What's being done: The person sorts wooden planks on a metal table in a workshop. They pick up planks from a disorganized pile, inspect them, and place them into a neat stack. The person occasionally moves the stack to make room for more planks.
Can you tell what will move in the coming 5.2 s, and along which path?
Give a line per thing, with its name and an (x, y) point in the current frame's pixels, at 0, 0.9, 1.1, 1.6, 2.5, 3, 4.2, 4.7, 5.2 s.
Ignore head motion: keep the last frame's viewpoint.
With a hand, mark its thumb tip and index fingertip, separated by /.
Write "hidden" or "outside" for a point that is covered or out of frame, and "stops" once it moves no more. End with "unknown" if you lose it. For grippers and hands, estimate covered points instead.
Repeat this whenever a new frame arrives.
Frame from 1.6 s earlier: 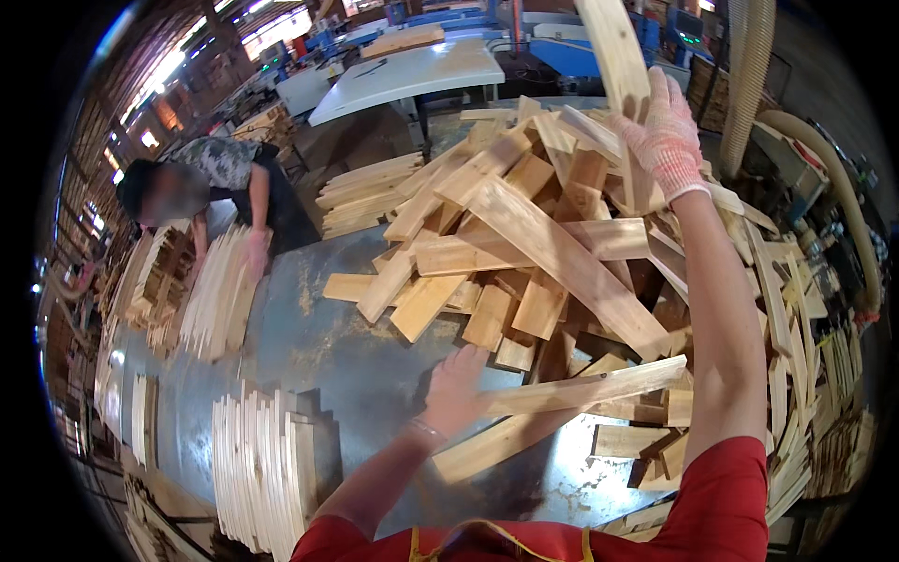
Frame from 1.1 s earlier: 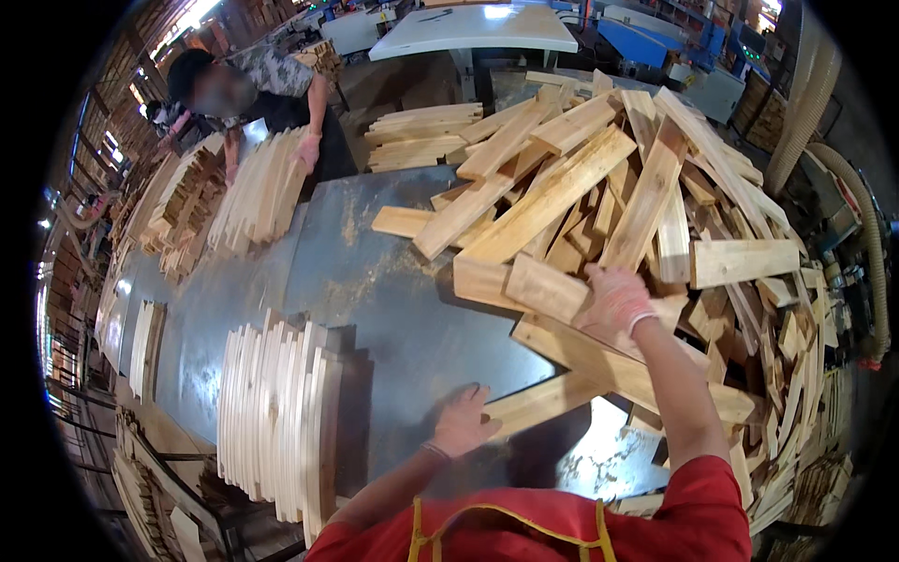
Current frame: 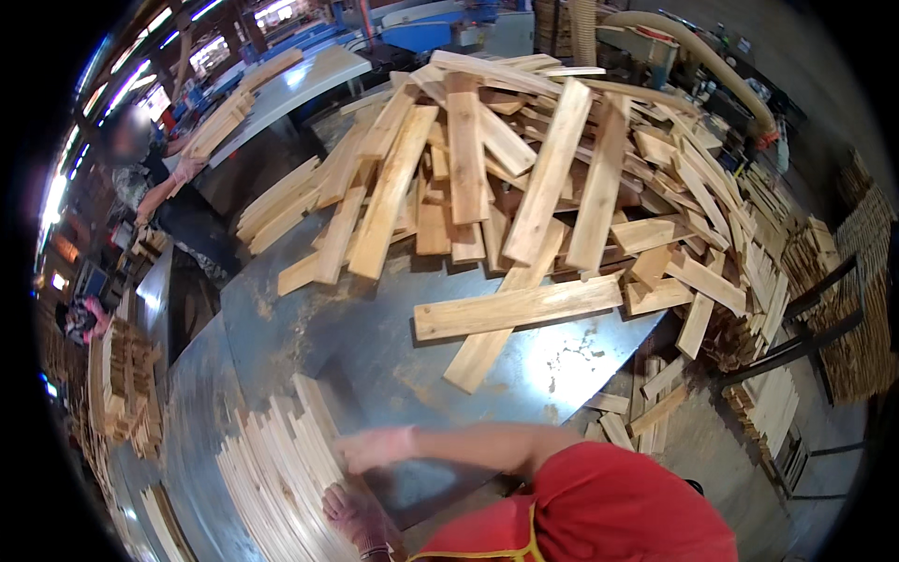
light wooden plank: (517, 306) (480, 406) (455, 429) (333, 457) hidden hidden hidden hidden hidden
broad brownish plank: (598, 183) (570, 221) (615, 192) (349, 446) hidden hidden hidden hidden hidden
plank with dark knots: hidden (436, 248) (436, 248) (436, 248) (410, 251) (455, 310) (448, 331) (379, 458) (385, 426)
smooth tan plank: hidden hidden hidden hidden (469, 169) (512, 335) (489, 363) (391, 389) hidden
left hand: (362, 495)/(339, 487) (443, 434)/(428, 407) (450, 496)/(435, 481) (397, 511)/(368, 504) (457, 336)/(415, 315) (486, 404)/(444, 369) (467, 392)/(423, 376) (408, 509)/(428, 481) (415, 512)/(375, 503)
right hand: (353, 473)/(341, 459) (555, 283)/(556, 266) (587, 263)/(591, 240) (390, 499)/(384, 483) (476, 193)/(483, 179) (512, 386)/(517, 370) (465, 255)/(455, 227) (455, 426)/(443, 393) (399, 449)/(387, 450)

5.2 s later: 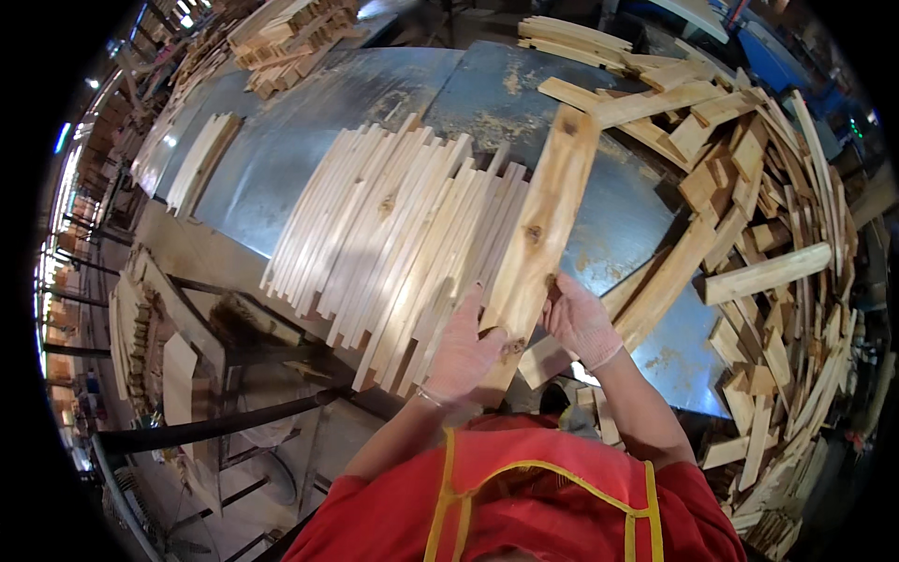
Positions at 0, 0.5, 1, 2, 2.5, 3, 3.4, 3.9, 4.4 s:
yellowish plank: (597, 320) (597, 320) (597, 320) (584, 302) hidden hidden hidden hidden hidden
plank with dark knots: (537, 250) (520, 256) (510, 244) (514, 253) (508, 232) (649, 126) (644, 102) stops
long cream plank: (768, 273) (768, 273) (768, 273) (768, 273) (768, 273) (768, 273) (751, 268) (555, 248) hidden
golden brown plank: (664, 284) (647, 297) (624, 292) (551, 276) hidden hidden hidden hidden hidden
left hand: (500, 330)/(475, 287) (484, 345)/(477, 315) (483, 333)/(484, 292) (476, 336)/(495, 295) (491, 317)/(507, 280) (701, 157)/(702, 145) (666, 310)/(674, 265) (518, 334)/(511, 301) (608, 257)/(608, 215)
right hand: (558, 276)/(535, 265) (647, 307)/(659, 303) (504, 290)/(508, 271) (565, 307)/(600, 287) (505, 342)/(494, 332) (713, 306)/(718, 302) (743, 282)/(741, 273) (618, 339)/(618, 319) (773, 259)/(767, 255)

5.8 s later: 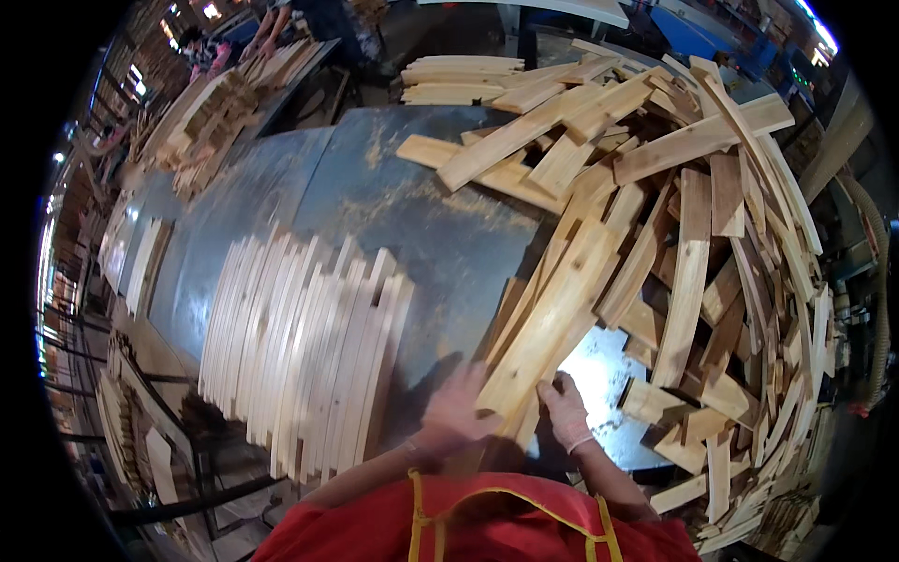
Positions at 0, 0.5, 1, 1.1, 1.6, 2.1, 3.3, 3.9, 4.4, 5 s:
wide yellow plank: (548, 326) (413, 342) (401, 367) (401, 367) (401, 367) hidden hidden hidden hidden hidden
honey-colored plank: hidden (536, 306) (545, 294) (553, 279) (494, 337) (478, 385) (447, 384) (428, 396) hidden hidden
wide light brown plank: hidden (566, 326) (566, 326) (566, 326) (510, 381) (510, 411) (480, 398) (575, 148) hidden hidden
narrow tan plank: (635, 256) (635, 256) (635, 256) (639, 253) (601, 338) (418, 379) hidden hidden hidden hidden
pale plank with small knot: hidden hidden hidden hidden hidden hidden (546, 323) (546, 323) (546, 323) (552, 303)
pale plank with yellow grain: hidden hidden hidden hidden hidden hidden hidden hidden (362, 408) (298, 318)
left hand: (496, 421)/(478, 368) (418, 460)/(396, 419) (515, 407)/(502, 352) (532, 405)/(528, 350) (454, 430)/(466, 408) (431, 473)/(405, 442) (432, 476)/(415, 444) (401, 519)/(396, 514) (355, 493)/(377, 483) (289, 428)/(291, 402)
right hand: (543, 384)/(547, 382) (411, 421)/(430, 404) (622, 286)/(650, 281) (623, 262)/(662, 259) (596, 359)/(595, 343) (426, 465)/(435, 441) (506, 389)/(500, 356) (614, 206)/(593, 195) (414, 399)/(438, 369) (566, 327)/(589, 285)

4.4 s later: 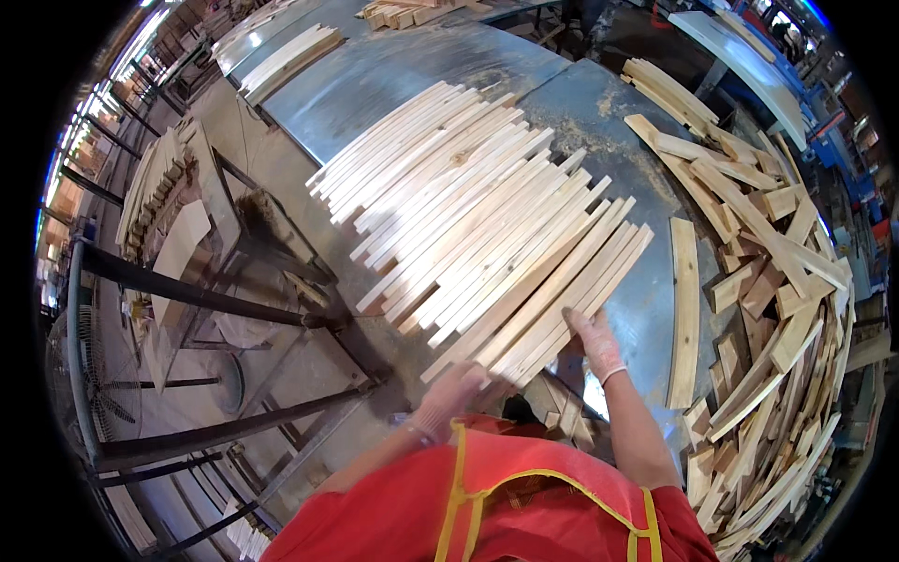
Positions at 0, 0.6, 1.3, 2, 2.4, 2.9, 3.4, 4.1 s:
pale plank with small knot: (684, 312) (686, 307) hidden hidden (753, 298) stops
pale plank with yellow grain: (517, 292) (516, 179) (429, 169) (444, 167) (427, 173) stops
bundle of pale planks: (576, 302) (576, 288) (556, 294) (552, 287) (562, 288) (608, 277) (665, 252) (574, 311)
left hand: (480, 367)/(492, 370) (469, 263)/(475, 243) (389, 300)/(408, 300) (374, 239)/(375, 226) (408, 363)/(417, 371) (528, 294)/(513, 291) (607, 272)/(580, 223) (501, 294)/(529, 259)
right hand: (572, 311)/(588, 300) (679, 331)/(709, 312) (583, 318)/(603, 304) (553, 319)/(589, 306) (555, 326)/(586, 322) (610, 305)/(620, 304) (649, 280)/(658, 276) (583, 352)/(594, 332)

